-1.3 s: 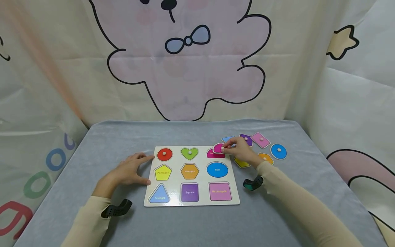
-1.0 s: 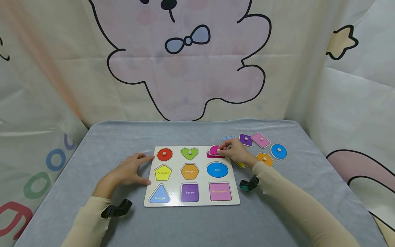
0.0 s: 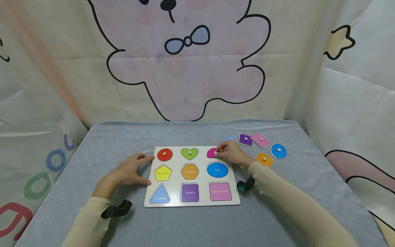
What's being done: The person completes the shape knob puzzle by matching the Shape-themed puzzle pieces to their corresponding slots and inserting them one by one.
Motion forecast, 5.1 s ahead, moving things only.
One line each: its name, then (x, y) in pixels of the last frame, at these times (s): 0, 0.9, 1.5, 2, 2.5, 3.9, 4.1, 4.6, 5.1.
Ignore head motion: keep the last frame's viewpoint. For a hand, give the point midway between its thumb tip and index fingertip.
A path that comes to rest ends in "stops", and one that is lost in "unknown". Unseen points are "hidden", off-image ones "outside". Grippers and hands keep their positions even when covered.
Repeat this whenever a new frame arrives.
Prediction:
yellow pentagon puzzle piece: (241, 166) (241, 166) (241, 166) (243, 160) (242, 160) (238, 155) (236, 155) (227, 152) (215, 153)
right hand: (218, 155) (226, 153) (238, 153) (244, 158) (245, 161) (240, 156) (238, 156) (229, 154) (217, 156)

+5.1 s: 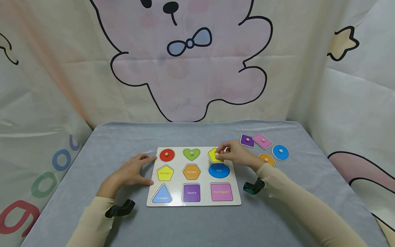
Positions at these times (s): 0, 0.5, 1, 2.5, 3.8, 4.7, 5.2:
yellow pentagon puzzle piece: (216, 155) (206, 159) (195, 162) (166, 172) stops
right hand: (218, 157) (208, 160) (197, 164) (167, 174) (165, 172) (179, 165) (190, 163)

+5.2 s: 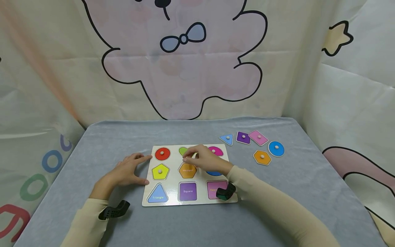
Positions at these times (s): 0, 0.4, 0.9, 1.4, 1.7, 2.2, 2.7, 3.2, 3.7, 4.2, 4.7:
orange hexagon puzzle piece: (262, 158) (262, 158) (262, 158) (262, 158) (262, 158) (262, 158) (262, 158) (262, 158) (261, 158) (258, 155) (247, 151)
right hand: (185, 161) (196, 161) (211, 155) (219, 150) (226, 148) (242, 151) (259, 151) (267, 157) (265, 158) (263, 156) (251, 153)

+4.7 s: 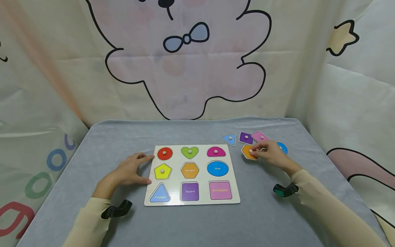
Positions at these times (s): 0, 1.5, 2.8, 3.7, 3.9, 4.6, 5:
orange hexagon puzzle piece: (250, 152) (224, 160) (200, 167) (189, 170) stops
right hand: (254, 154) (227, 161) (202, 168) (191, 172) (191, 172) (190, 172) (192, 169)

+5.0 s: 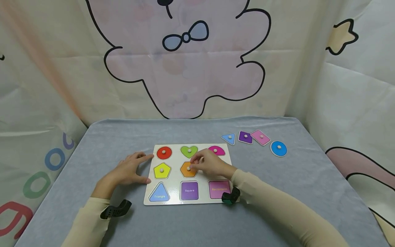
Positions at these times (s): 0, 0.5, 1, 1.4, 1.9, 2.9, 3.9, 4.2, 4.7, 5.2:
right hand: (192, 168) (199, 164) (211, 162) (222, 160) (234, 156) (258, 147) (281, 143) (283, 145) stops

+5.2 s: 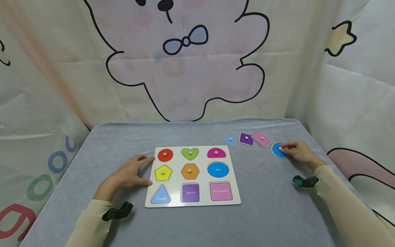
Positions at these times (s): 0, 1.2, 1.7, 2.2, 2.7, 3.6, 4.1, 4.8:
blue oval puzzle piece: (280, 150) (271, 150) (266, 151) (259, 152) (251, 155) (235, 163) (223, 167) (217, 169)
right hand: (284, 149) (277, 149) (271, 149) (265, 151) (257, 155) (239, 163) (227, 167) (222, 168)

